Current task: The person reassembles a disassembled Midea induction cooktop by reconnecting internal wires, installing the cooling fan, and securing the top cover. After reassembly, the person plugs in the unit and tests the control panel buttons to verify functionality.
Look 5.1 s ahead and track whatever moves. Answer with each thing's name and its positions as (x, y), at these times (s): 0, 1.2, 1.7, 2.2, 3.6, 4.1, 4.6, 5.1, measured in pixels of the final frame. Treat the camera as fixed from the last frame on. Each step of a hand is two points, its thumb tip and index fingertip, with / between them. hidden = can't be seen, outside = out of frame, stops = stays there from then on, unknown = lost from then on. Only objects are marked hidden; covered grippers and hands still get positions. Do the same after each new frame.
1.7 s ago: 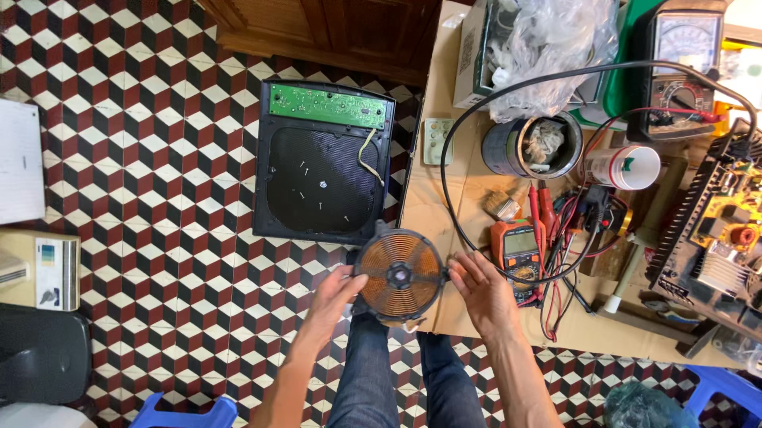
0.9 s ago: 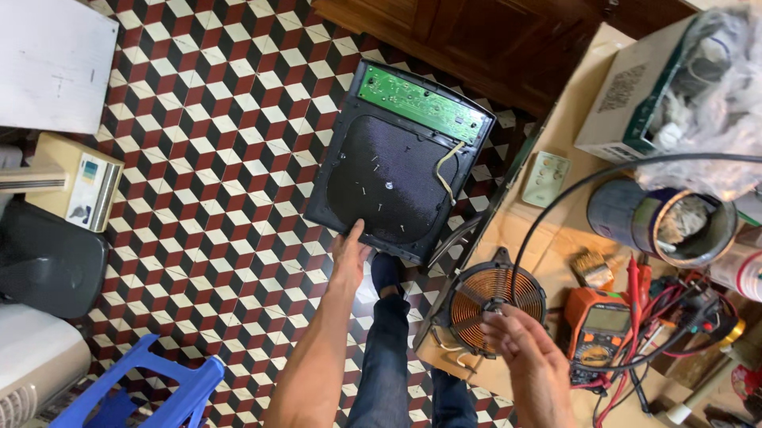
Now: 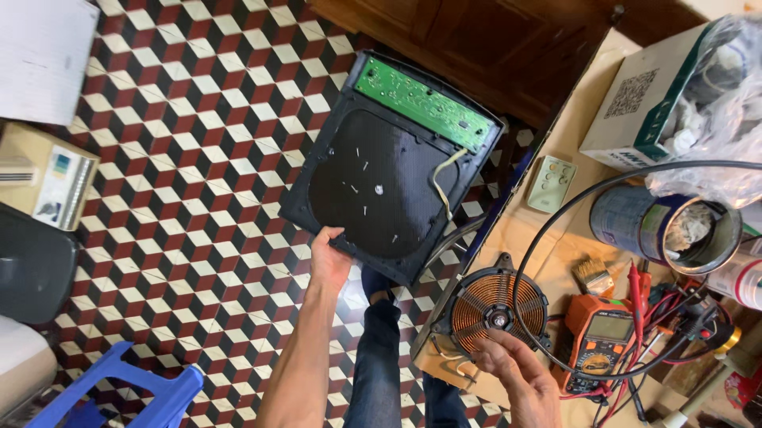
black cooktop top cover with green circuit board: (391, 170) outside outside outside outside outside outside outside
left hand: (339, 227)/(345, 219) outside outside outside outside outside outside outside
right hand: (501, 347)/(493, 332) outside outside outside outside outside outside outside

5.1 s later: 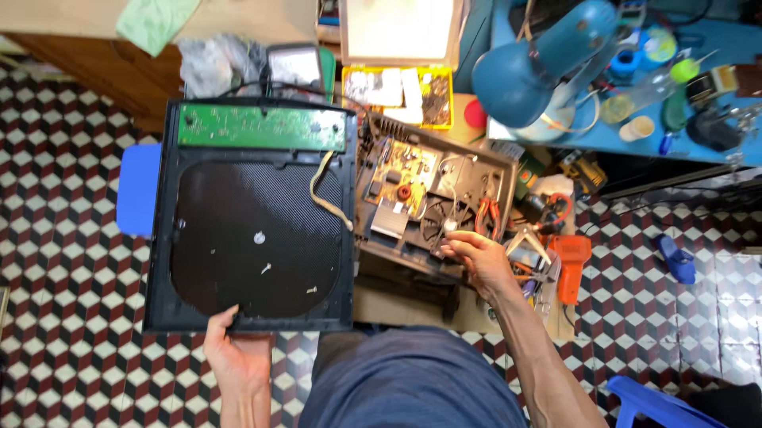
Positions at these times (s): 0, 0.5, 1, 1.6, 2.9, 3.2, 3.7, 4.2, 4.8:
black cooktop top cover with green circuit board: (256, 218) (255, 218) (264, 211) (283, 214) (282, 239) (274, 239) (241, 238) (265, 125) (344, 47)
small silver screws: (267, 269) (267, 269) (267, 269) (267, 269) (471, 180) hidden hidden hidden hidden
left hand: (231, 308)/(229, 282) (229, 304)/(234, 284) (246, 291)/(247, 280) (256, 302)/(259, 300) (248, 321)/(254, 313) (240, 328)/(248, 319) (205, 332)/(214, 319) (214, 179)/(215, 168) (306, 73)/(302, 89)
right hand: (454, 242)/(448, 236) (486, 166)/(477, 159) (493, 173)/(487, 155) (316, 296)/(316, 287) (473, 181)/(475, 177) (436, 189)/(438, 184) (382, 234)/(385, 231) (441, 148)/(440, 146) (451, 142)/(446, 142)

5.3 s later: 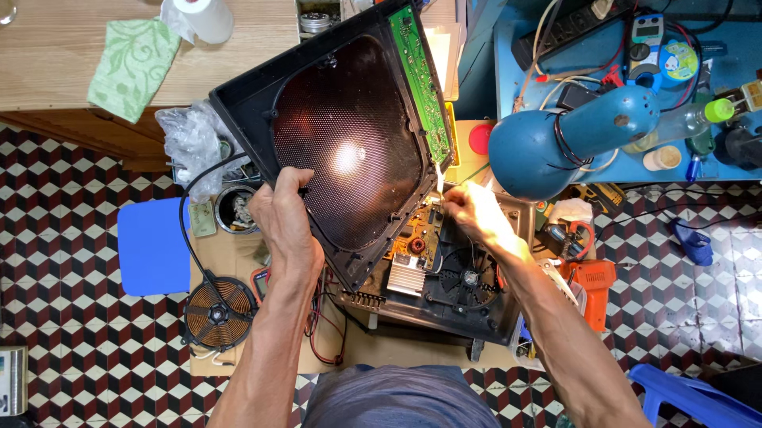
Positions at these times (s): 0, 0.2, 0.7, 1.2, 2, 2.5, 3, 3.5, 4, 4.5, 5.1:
black cooktop top cover with green circuit board: (343, 143) (340, 142) (363, 135) (360, 137) (356, 138) (350, 141) (337, 155) (244, 283) outside (203, 427) (232, 340)
cooktop base with main board and fan: (441, 264) (441, 264) (441, 264) (441, 264) (441, 264) (441, 264) (441, 264) (441, 264) (442, 262) (438, 270) (448, 312)
left hand: (301, 174)/(302, 190) (305, 168)/(307, 193) (326, 154)/(331, 178) (325, 155)/(330, 175) (324, 158)/(325, 182) (319, 164)/(324, 183) (303, 178)/(303, 199) (188, 367)/(194, 350) outside outside (176, 392)/(185, 377)
right hand: (447, 206)/(445, 204) (450, 199)/(447, 192) (441, 202)/(441, 197) (441, 201)/(444, 199) (440, 204)/(441, 201) (438, 204)/(439, 201) (441, 204)/(442, 198) (544, 296)/(543, 289) (518, 269)/(505, 271) (503, 285)/(504, 305) (545, 356)/(551, 340)

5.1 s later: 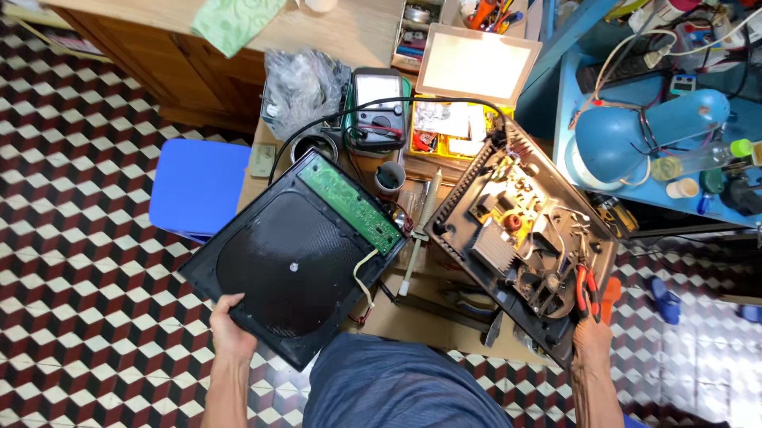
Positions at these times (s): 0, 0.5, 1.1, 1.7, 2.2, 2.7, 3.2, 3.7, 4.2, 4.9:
black cooktop top cover with green circuit board: (295, 259) (309, 262) (321, 261) (304, 279) (262, 270) (349, 198) (388, 180) (402, 168) (416, 160) (420, 157)
cooktop base with main board and fan: (524, 238) (531, 246) (501, 255) (471, 248) (474, 249) (503, 242) stops
left hand: (239, 295)/(245, 285) (253, 282)/(259, 276) (260, 265)/(267, 263) (234, 272)/(234, 290) (204, 267)/(217, 269) (279, 234)/(285, 227) (326, 201)/(319, 215) (345, 186)/(336, 203) (360, 166)/(363, 190) (368, 171)/(373, 187)
right hand: (586, 296)/(586, 290) (586, 314)/(579, 314) (567, 303)/(562, 312) (539, 271)/(532, 287) (534, 266)/(531, 259) (558, 239)/(548, 238) (477, 225)/(473, 224) (472, 232)/(472, 228) (497, 214)/(492, 216) (484, 232)/(476, 227)

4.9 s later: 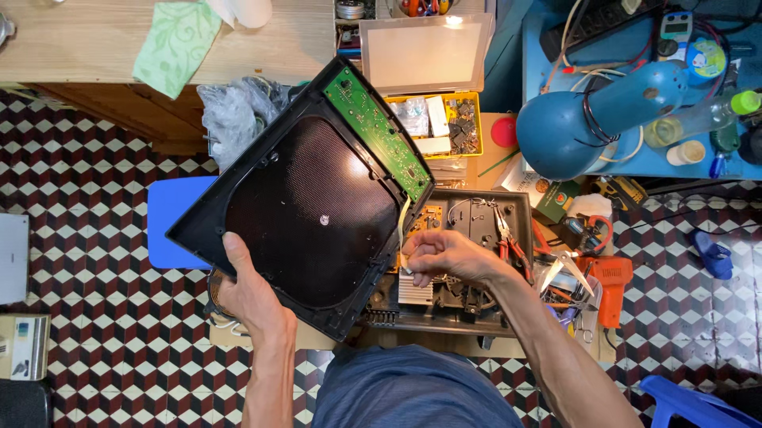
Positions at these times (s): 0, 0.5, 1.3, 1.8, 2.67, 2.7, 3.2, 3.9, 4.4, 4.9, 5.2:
black cooktop top cover with green circuit board: (312, 202) (310, 194) (384, 143) (389, 140) (387, 140) (387, 140) (387, 138) (389, 137) (377, 133) (389, 138) (392, 134)
left hand: (234, 240)/(265, 243) (238, 233)/(267, 255) (344, 195)/(333, 206) (351, 190)/(340, 200) (352, 188)/(341, 196) (352, 187)/(341, 195) (356, 190)/(343, 188) (356, 191)/(343, 195) (341, 186)/(330, 192) (351, 182)/(338, 195) (358, 179)/(345, 184)
right hand: (415, 263)/(411, 256) (418, 254)/(420, 255) (437, 216)/(426, 208) (434, 219)/(426, 209) (432, 220)/(422, 211) (432, 220)/(421, 211) (432, 223)/(426, 216) (435, 225)/(428, 217) (433, 224)/(430, 217) (434, 232)/(433, 229) (435, 232)/(432, 227)

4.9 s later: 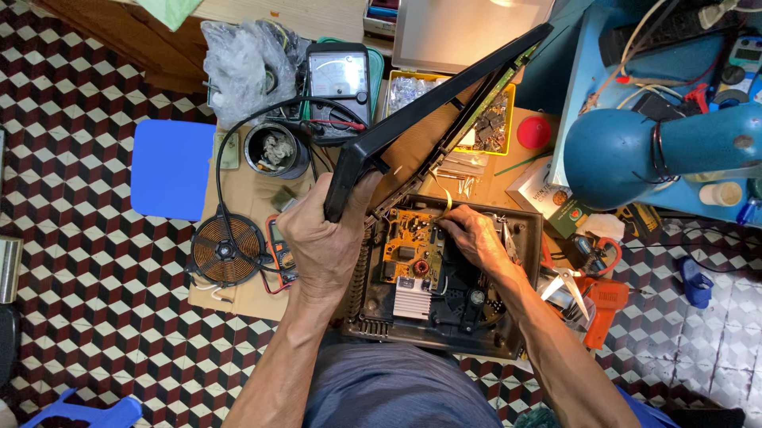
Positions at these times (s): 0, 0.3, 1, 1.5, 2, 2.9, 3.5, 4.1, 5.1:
black cooktop top cover with green circuit board: (429, 128) (432, 125) (430, 126) (428, 127) (430, 127) (433, 124) (432, 123) (437, 124) (445, 137)
left hand: (374, 176)/(354, 186) (382, 174)/(365, 175) (383, 173)/(366, 169) (383, 167)/(367, 166) (384, 167)/(368, 168) (388, 167)/(372, 166) (388, 165)/(370, 166) (394, 164)/(375, 167) (384, 185)/(364, 190)

